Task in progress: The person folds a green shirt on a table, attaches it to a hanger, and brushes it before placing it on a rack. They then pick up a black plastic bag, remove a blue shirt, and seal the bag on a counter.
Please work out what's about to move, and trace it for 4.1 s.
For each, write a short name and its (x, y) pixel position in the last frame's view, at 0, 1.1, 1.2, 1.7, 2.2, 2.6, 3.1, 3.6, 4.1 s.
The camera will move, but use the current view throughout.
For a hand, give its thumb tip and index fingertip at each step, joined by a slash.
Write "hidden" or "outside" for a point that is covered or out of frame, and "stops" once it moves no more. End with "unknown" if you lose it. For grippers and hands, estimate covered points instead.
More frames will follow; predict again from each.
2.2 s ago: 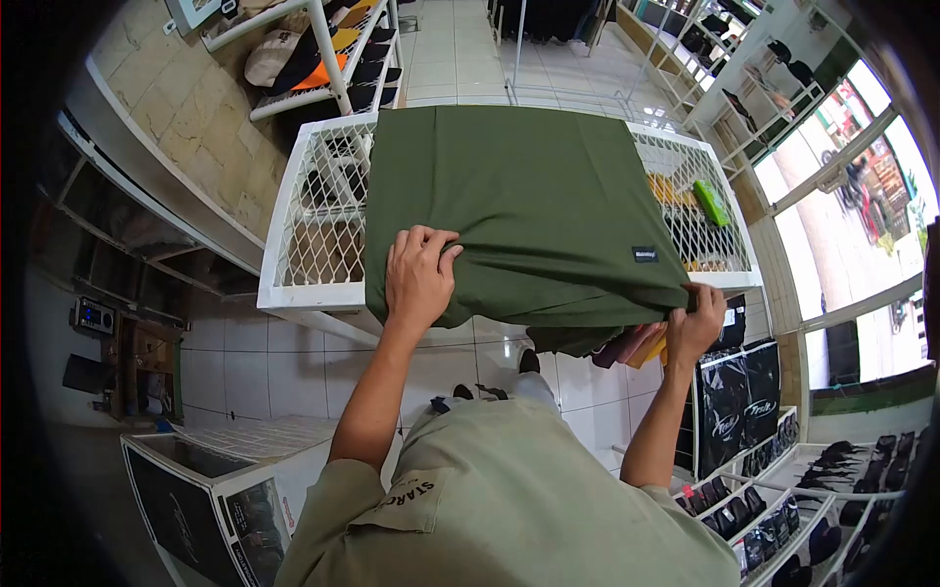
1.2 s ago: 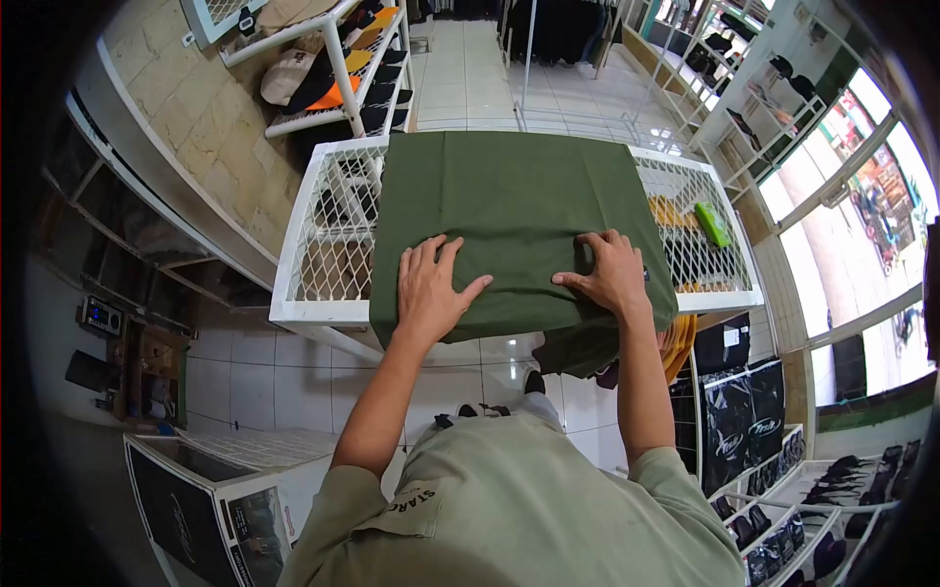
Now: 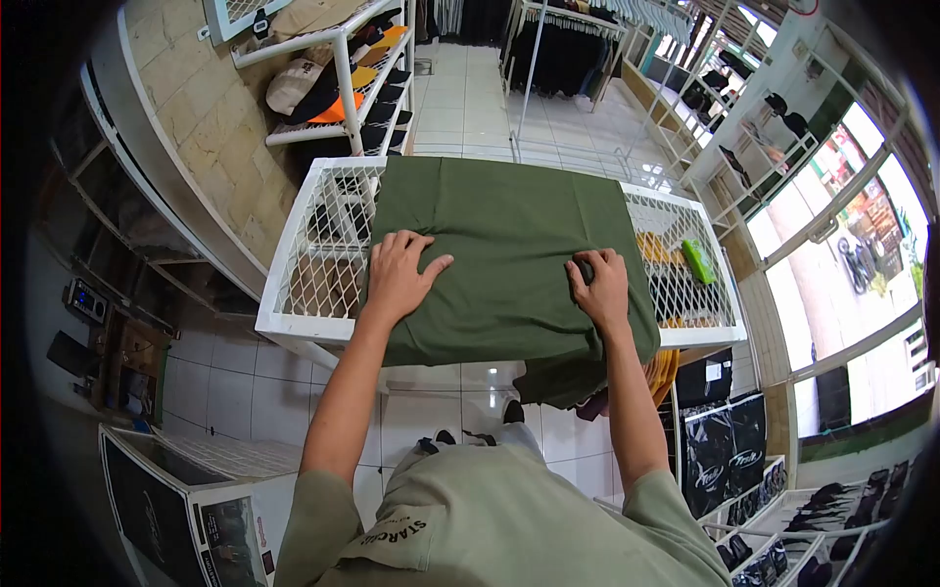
green Mainstay T-shirt: (504, 252) (508, 248) (507, 250) (487, 266) (483, 264) (485, 259) (481, 258) (483, 258) (480, 273)
left hand: (447, 260)/(428, 240) (427, 346)/(421, 311) (407, 352)/(415, 324) (366, 373)/(372, 367) (418, 315)/(403, 309) (432, 302)/(410, 260) (430, 310)/(406, 228) (391, 348)/(390, 322) (376, 371)/(371, 368)
right hand: (571, 265)/(581, 258) (570, 345)/(581, 315) (574, 353)/(580, 330) (554, 377)/(565, 376) (526, 316)/(543, 314) (513, 305)/(540, 285) (512, 310)/(557, 253) (549, 356)/(559, 329) (562, 370)/(567, 367)

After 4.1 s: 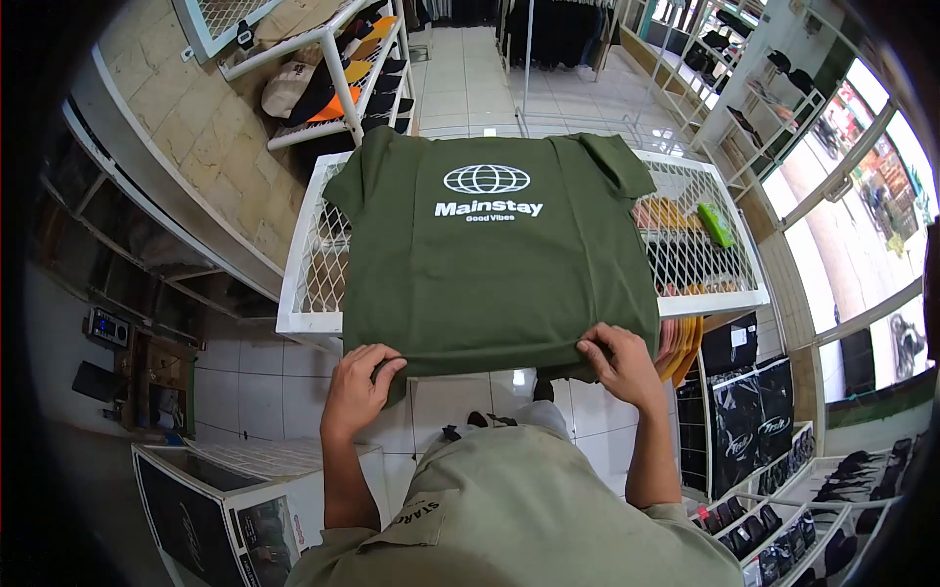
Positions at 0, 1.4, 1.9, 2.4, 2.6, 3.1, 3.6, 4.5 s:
green Mainstay T-shirt: (493, 252) (489, 257) (486, 260) (478, 265) (478, 263) (468, 248) (466, 238) (464, 234)
black clothes hanger: hidden hidden (485, 149) (477, 151) (475, 149) (482, 156) (483, 157) (482, 111)
left hand: (398, 360)/(393, 358) (445, 305)/(408, 248) (426, 339)/(397, 304) (435, 275)/(412, 244) stops
right hand: (585, 344)/(590, 341) (546, 297)/(577, 242) (561, 327)/(578, 301) (554, 254)/(573, 237) (555, 253)/(575, 228) (488, 168)/(503, 164) (489, 170)/(498, 162) (486, 63)/(489, 62)

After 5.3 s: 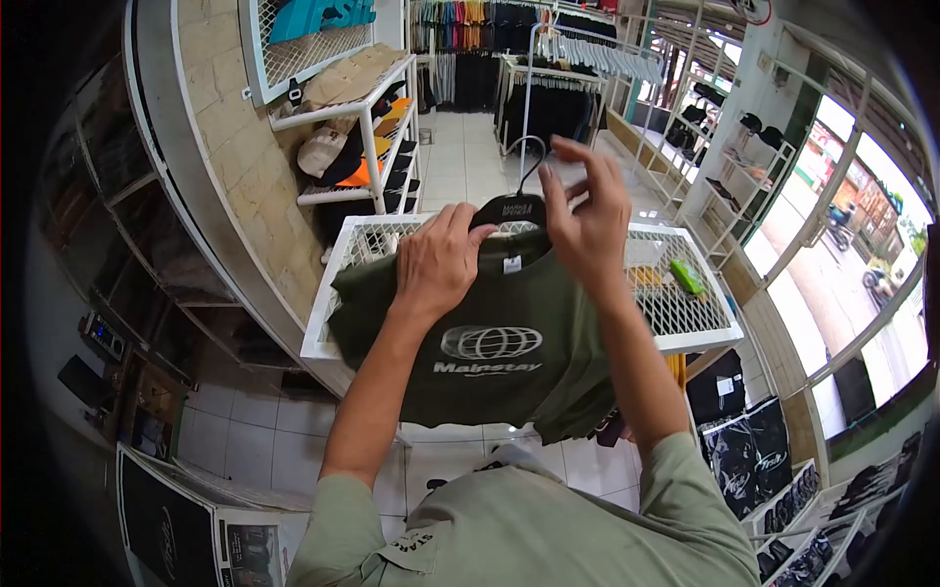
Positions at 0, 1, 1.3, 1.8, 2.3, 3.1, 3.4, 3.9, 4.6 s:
green Mainstay T-shirt: (482, 338) (626, 430) (647, 452) (660, 456) (653, 453) (667, 450) (651, 426) (646, 374) (655, 405)
black clothes hanger: (514, 210) (663, 343) (679, 356) (704, 363) (707, 371) (703, 378) (669, 355) (649, 330) (646, 353)
lime green brush: (686, 277) (686, 277) (686, 277) (686, 277) (686, 277) (686, 277) (686, 277) (677, 272) (698, 378)
left hand: (485, 226)/(470, 219) (640, 364)/(619, 357) (663, 376)/(640, 373) (688, 381)/(668, 373) (690, 391)/(675, 380) (682, 390)/(676, 374) (654, 368)/(650, 357) (657, 333)/(646, 332) (665, 346)/(646, 366)
right hand: (545, 173)/(546, 157) (650, 388)/(647, 384) (689, 420)/(687, 420) (707, 415)/(696, 413) (705, 424)/(707, 417) (702, 418)/(710, 402) (729, 337)/(728, 327) (673, 278)/(677, 258) (688, 390)/(720, 366)

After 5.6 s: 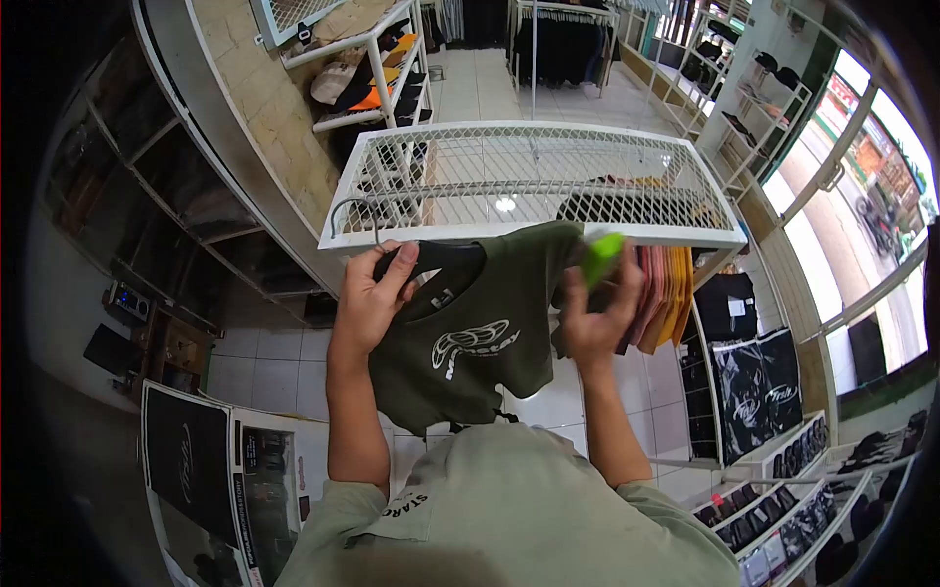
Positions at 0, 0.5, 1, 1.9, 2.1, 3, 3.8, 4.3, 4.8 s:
green Mainstay T-shirt: (467, 332) (403, 329) (384, 336) (355, 360) (337, 355) (383, 345) (402, 359) (406, 359) (459, 383)
black clothes hanger: (411, 257) (360, 271) (349, 287) (331, 313) (314, 325) (378, 361) (405, 367) (412, 371) (444, 377)
lime green brush: (601, 260) (570, 300) (555, 306) (390, 288) (485, 258) (483, 306) (496, 335) (511, 343) (581, 362)
left hand: (413, 242)/(416, 264) (362, 256)/(368, 278) (347, 274)/(354, 291) (344, 317)/(343, 298) (316, 333)/(315, 306) (358, 363)/(376, 349) (381, 371)/(401, 357) (394, 369)/(415, 353) (438, 378)/(450, 363)
right hand: (570, 274)/(622, 241) (559, 302)/(608, 285) (541, 303)/(583, 284) (400, 309)/(401, 253) (477, 267)/(499, 230) (482, 320)/(498, 281) (488, 349)/(509, 312) (502, 358)/(522, 321) (585, 365)/(596, 339)

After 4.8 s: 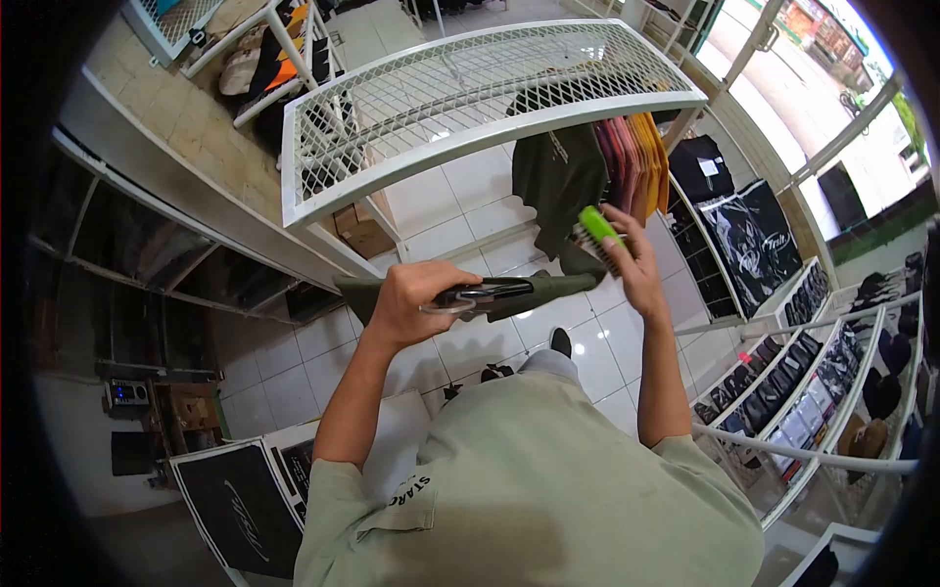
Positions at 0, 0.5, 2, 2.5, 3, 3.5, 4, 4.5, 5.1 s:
green Mainstay T-shirt: (492, 295) (562, 290) (504, 287) (496, 298) (487, 306) (469, 315) (435, 306) (434, 301) (468, 280)
black clothes hanger: (473, 295) (575, 209) (461, 237) (457, 247) (454, 259) (461, 283) (464, 300) (464, 299) (489, 289)
lime green brush: (602, 236) (616, 276) (606, 229) (607, 229) (574, 239) (544, 238) (537, 232) (538, 224) (631, 209)
left hand: (467, 300)/(476, 276) (581, 229)/(558, 193) (458, 227)/(460, 258) (449, 243)/(453, 258) (451, 257)/(451, 281) (461, 289)/(457, 264) (436, 310)/(469, 284) (442, 311)/(469, 286) (465, 301)/(490, 277)
right hand: (606, 238)/(606, 211) (592, 308)/(611, 253) (583, 246)/(634, 217) (587, 246)/(634, 213) (559, 261)/(600, 215) (541, 271)/(557, 211) (542, 268)/(541, 214) (546, 250)/(548, 211) (622, 223)/(633, 202)

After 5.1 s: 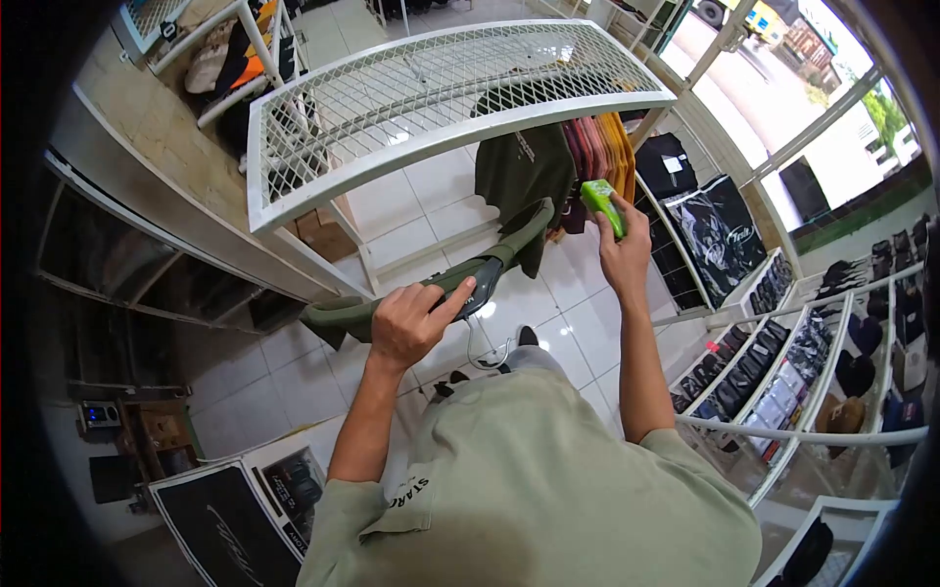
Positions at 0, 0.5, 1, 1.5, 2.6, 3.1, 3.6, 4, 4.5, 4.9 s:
green Mainstay T-shirt: (448, 282) (500, 254) (519, 236) (547, 219) (489, 186) (503, 171) (537, 165) (538, 163) (539, 173) (539, 173)
black clothes hanger: (470, 291) (499, 238) (532, 194) (547, 176) hidden hidden hidden hidden hidden hidden
lime green brush: (604, 207) (607, 183) (620, 78) (612, 56) stops
left hand: (445, 304)/(472, 278) (477, 261)/(496, 227) (540, 217)/(525, 193) (561, 199)/(541, 174) (517, 182)/(503, 173) (523, 167)/(514, 165) (558, 147)/(546, 145) (561, 166)/(552, 154) (589, 243)/(586, 232) (634, 251)/(631, 244)
right hand: (598, 220)/(609, 200) (606, 189)/(614, 170) (627, 79)/(636, 68) (617, 60)/(629, 49) (515, 192)/(511, 186) (526, 171)/(525, 166) (575, 161)/(575, 145) (572, 176)/(571, 155) (623, 246)/(626, 232) (666, 256)/(668, 251)

